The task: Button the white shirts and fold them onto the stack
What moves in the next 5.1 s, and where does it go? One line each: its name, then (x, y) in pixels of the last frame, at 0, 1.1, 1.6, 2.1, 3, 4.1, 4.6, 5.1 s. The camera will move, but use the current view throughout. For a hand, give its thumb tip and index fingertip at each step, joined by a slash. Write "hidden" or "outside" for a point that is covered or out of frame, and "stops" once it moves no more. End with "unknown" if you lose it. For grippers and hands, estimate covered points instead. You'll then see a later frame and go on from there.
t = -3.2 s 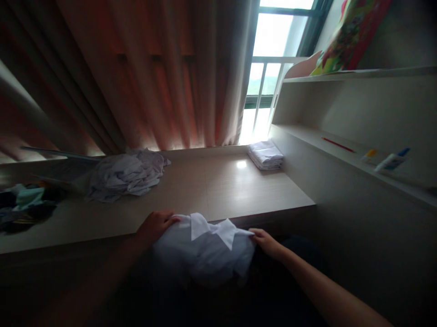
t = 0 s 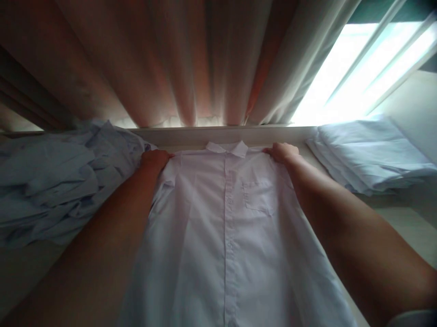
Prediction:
white button-up shirt: (229, 236) (224, 252) (224, 262) (225, 277) (236, 297) (223, 244) (219, 244) hidden
left hand: (175, 154)/(166, 157) (94, 279)/(103, 255) unknown

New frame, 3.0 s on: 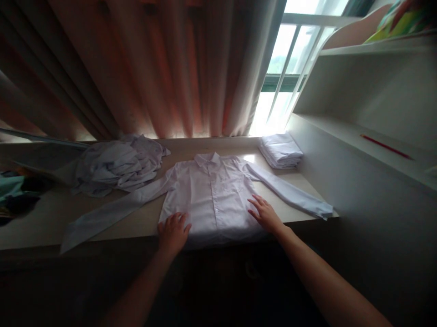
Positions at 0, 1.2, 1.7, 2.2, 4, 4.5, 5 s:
left hand: (190, 223)/(187, 214) (188, 194)/(185, 185) (184, 195)/(183, 186) (186, 196)/(186, 187) (178, 183)/(182, 185) (185, 190)/(184, 184) (186, 191)/(184, 184)
right hand: (249, 211)/(248, 202) (331, 209)/(337, 212) (365, 165)/(380, 160) unknown

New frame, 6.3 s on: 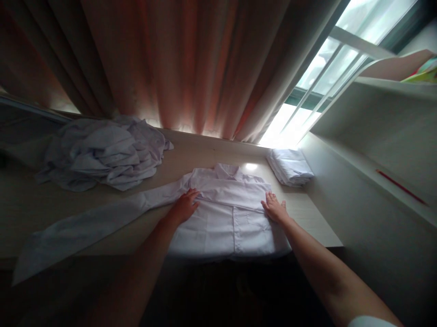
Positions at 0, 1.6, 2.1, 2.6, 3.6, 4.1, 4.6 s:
white button-up shirt: (232, 213) (228, 219) (239, 220) (235, 219) (230, 218) stops
left hand: (198, 202)/(200, 193) (34, 208)/(26, 218) (95, 92)/(62, 77) unknown
right hand: (264, 201)/(266, 194) (238, 208)/(243, 199) (238, 208)/(243, 198) (264, 193)/(261, 188) (275, 200)/(277, 201) (275, 198)/(277, 195) (276, 198)/(274, 194)

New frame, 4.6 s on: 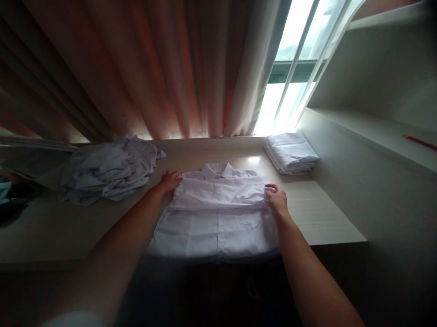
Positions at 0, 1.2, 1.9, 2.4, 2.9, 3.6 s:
left hand: (182, 179)/(182, 176) (179, 187)/(171, 189) (172, 200)/(170, 202) (177, 205)/(180, 193) (190, 216)/(195, 205) (192, 194)/(187, 182)
right hand: (266, 191)/(266, 186) (263, 193)/(260, 188) (255, 197)/(256, 187) (252, 208)/(248, 199) (246, 215)/(240, 203) (242, 194)/(247, 183)

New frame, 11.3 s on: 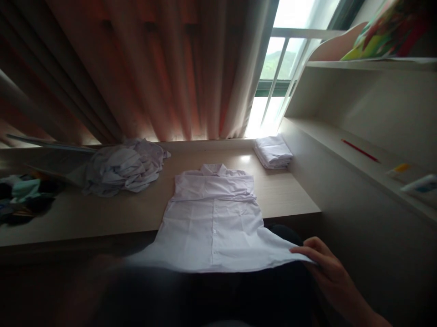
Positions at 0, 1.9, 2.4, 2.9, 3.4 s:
white button-up shirt: (214, 221) (217, 190) (217, 191) (213, 194) (214, 194)
right hand: (301, 259)/(291, 253) (239, 158)/(238, 159) (240, 162)/(239, 160) (223, 169)/(224, 165) (225, 165)/(221, 163)

